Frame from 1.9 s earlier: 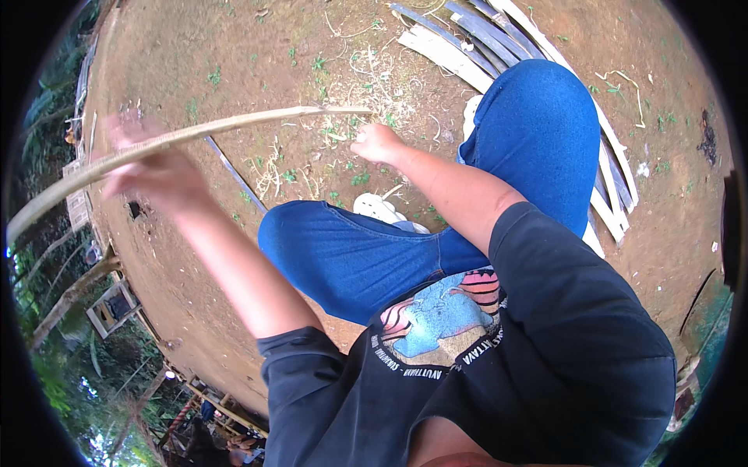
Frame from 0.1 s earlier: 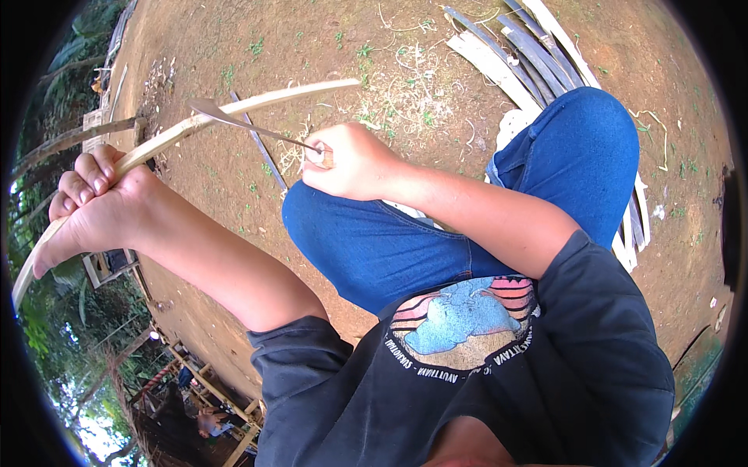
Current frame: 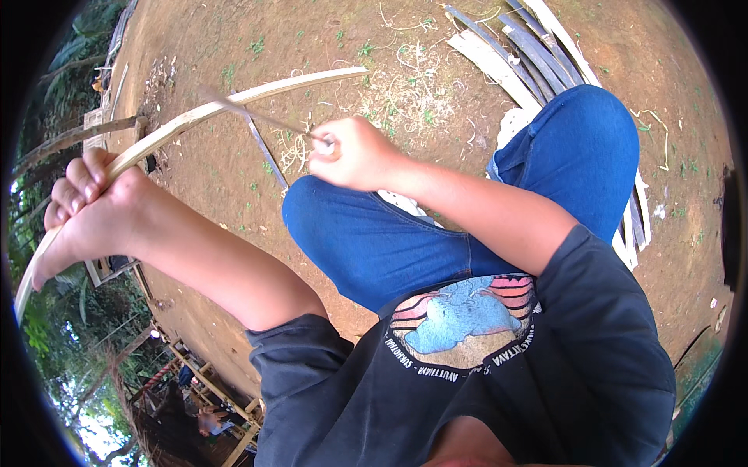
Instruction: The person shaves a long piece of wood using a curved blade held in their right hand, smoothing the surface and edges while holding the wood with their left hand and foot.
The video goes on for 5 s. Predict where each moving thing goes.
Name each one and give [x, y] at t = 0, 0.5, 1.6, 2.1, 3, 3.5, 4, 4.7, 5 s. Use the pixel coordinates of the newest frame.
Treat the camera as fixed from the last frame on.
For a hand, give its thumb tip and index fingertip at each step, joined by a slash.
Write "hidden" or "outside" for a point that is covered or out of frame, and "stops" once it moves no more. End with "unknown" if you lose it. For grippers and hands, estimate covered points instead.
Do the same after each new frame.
long pale bamboo strip: [179, 124] [178, 143] [167, 151] [146, 168] [170, 157] [160, 165] [151, 162] [149, 205] [150, 228]
curved metal blade with handle: [267, 120] [304, 121] [299, 125] [343, 81] [293, 128] [270, 144] [302, 124] [411, 105] [370, 66]
left hand: [50, 295]/[69, 208] [49, 284]/[76, 205] [56, 285]/[75, 218] [54, 324]/[66, 269] [41, 289]/[74, 231] [45, 307]/[63, 248] [37, 325]/[46, 279] unknown
right hand: [320, 160]/[336, 157] [341, 151]/[353, 150] [331, 160]/[339, 155] [357, 125]/[367, 125] [331, 164]/[341, 159] [321, 173]/[329, 165] [346, 154]/[357, 150] [421, 130]/[430, 131] [371, 113]/[379, 116]

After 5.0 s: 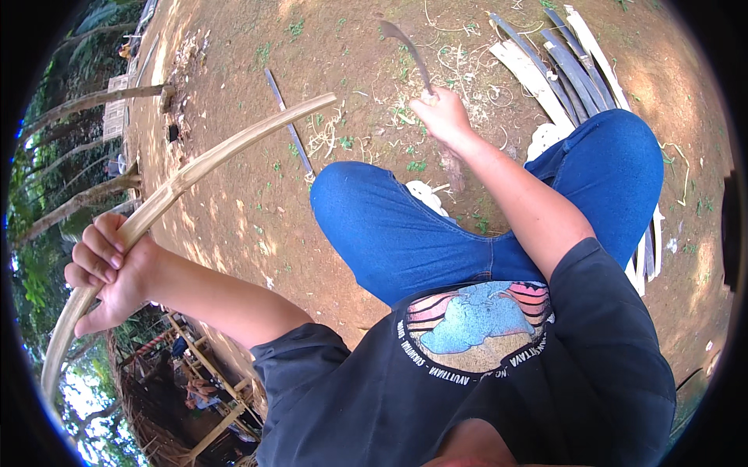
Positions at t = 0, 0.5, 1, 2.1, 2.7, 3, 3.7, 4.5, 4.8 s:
long pale bamboo strip: [173, 187] [210, 183] [189, 179] [180, 160] [164, 168] [153, 174] [199, 162] [190, 158] [159, 180]
curved metal blade with handle: [417, 60] [284, 171] [293, 152] [298, 129] [376, 119] [364, 118] [273, 154] [315, 129] [395, 108]
left hand: [80, 340]/[97, 285] [99, 325]/[123, 273] [81, 327]/[102, 270] [63, 300]/[82, 252] [46, 310]/[65, 260] [46, 329]/[58, 285] [81, 322]/[102, 262] [68, 306]/[89, 252] [56, 325]/[69, 275]
right hand: [413, 106]/[420, 110] [335, 191]/[353, 186] [350, 178]/[362, 175] [356, 162]/[366, 159] [395, 151]/[403, 148] [394, 148]/[400, 145] [335, 176]/[339, 169] [355, 162]/[364, 159] [407, 143]/[413, 142]

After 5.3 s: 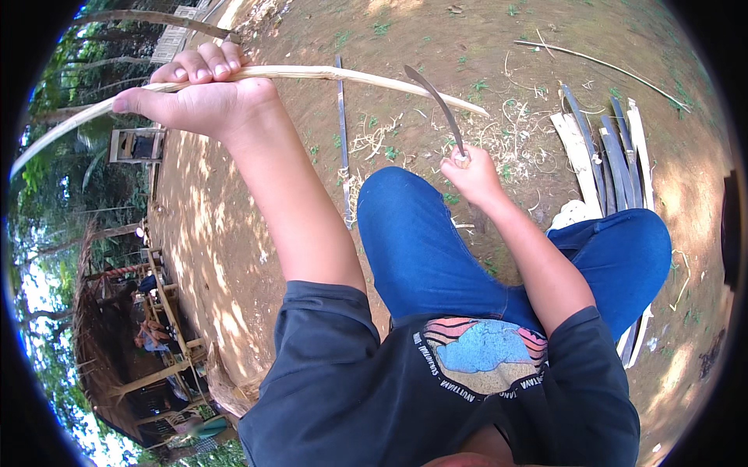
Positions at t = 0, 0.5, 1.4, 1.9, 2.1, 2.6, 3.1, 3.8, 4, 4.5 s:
long pale bamboo strip: [278, 72] [282, 74] [269, 76] [255, 81] [319, 107] [348, 116] [346, 116] [347, 114] [347, 111] [339, 117]
curved metal blade with handle: [444, 107] [424, 119] [385, 116] [477, 150] [521, 151] [492, 161] [464, 172] [444, 176] [434, 170] [450, 179]
left hand: [115, 121]/[188, 76] [73, 144]/[137, 91] [66, 150]/[117, 107] [88, 177]/[133, 133] [208, 145]/[267, 107] [303, 115]/[335, 104] [294, 116]/[328, 102] [294, 105]/[334, 98] [306, 94]/[334, 97] [327, 99]/[326, 106]
right hand: [444, 163]/[454, 169] [434, 163]/[443, 165] [427, 164]/[432, 164] [481, 169]/[482, 175] [516, 167]/[519, 175] [487, 179]/[492, 188] [457, 188]/[465, 195] [439, 200]/[448, 205] [439, 203]/[448, 211] [454, 207]/[457, 211]

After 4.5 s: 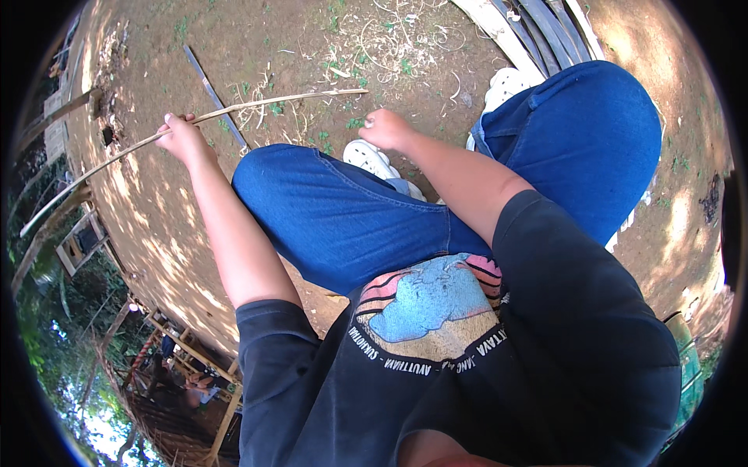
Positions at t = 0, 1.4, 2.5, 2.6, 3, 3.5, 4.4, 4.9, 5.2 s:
long pale bamboo strip: [191, 121] [192, 123] [194, 118] [194, 114] [199, 109] [198, 108] [202, 106] [202, 103] [207, 95]
curved metal blade with handle: [340, 106] [341, 105] [317, 110] [331, 109] [358, 106] [313, 108] [300, 112] [361, 108] [378, 108]
left hand: [168, 114]/[172, 121] [172, 115]/[170, 123] [174, 110]/[168, 119] [174, 107]/[168, 116] [174, 103]/[169, 111] [175, 101]/[169, 109] [177, 98]/[172, 106] [178, 93]/[173, 101] [182, 83]/[176, 91]
right hand: [357, 134]/[365, 135] [356, 134]/[362, 133] [349, 137]/[356, 136] [356, 137]/[363, 136] [367, 133]/[374, 133] [356, 138]/[363, 138] [347, 135]/[357, 137] [374, 133]/[382, 136] [376, 128]/[385, 130]

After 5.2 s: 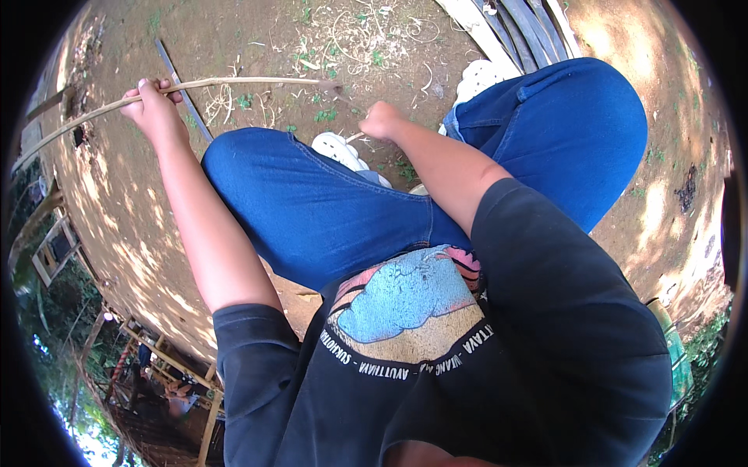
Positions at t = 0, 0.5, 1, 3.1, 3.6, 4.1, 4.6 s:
long pale bamboo strip: [169, 89] [165, 106] [167, 101] [170, 104] [169, 109] [168, 105] [152, 111]
curved metal blade with handle: [346, 99] [280, 105] [335, 98] [343, 106] [309, 100] [341, 91] [327, 93]
left hand: [146, 77]/[139, 86] [138, 102]/[132, 112] [138, 96]/[131, 106] [142, 97]/[133, 109] [143, 106]/[135, 119] [143, 99]/[136, 111] [102, 121]/[119, 115]
right hand: [343, 120]/[352, 122] [324, 125]/[331, 126] [345, 125]/[353, 127] [355, 119]/[365, 125] [331, 132]/[337, 132] [349, 120]/[361, 126] [335, 119]/[346, 124]

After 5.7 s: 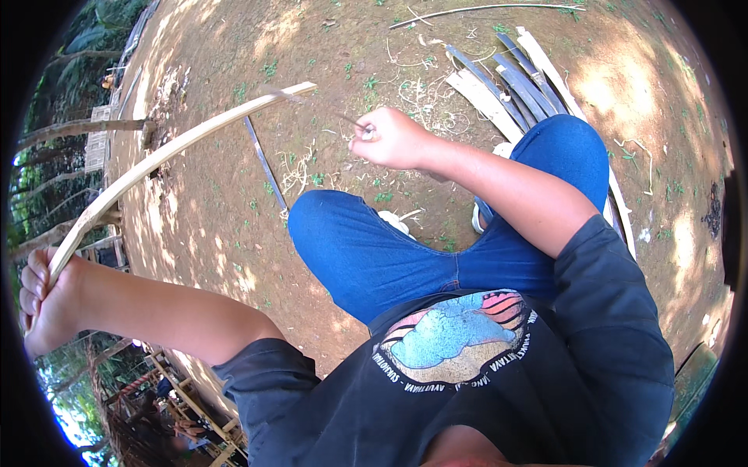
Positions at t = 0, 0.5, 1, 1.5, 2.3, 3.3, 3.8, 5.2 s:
long pale bamboo strip: [134, 175] [136, 168] [96, 163] [166, 177] [158, 186] [147, 196] [135, 213] [136, 229]
curved metal blade with handle: [320, 110] [309, 100] [401, 101] [294, 139] [292, 128] [325, 102] [281, 131] [277, 143]
right hand: [353, 148]/[371, 150] [349, 144]/[361, 147] [417, 122]/[424, 126] [340, 170]/[361, 174] [341, 159]/[353, 166] [356, 144]/[363, 148] [337, 170]/[355, 172] [342, 170]/[355, 173]

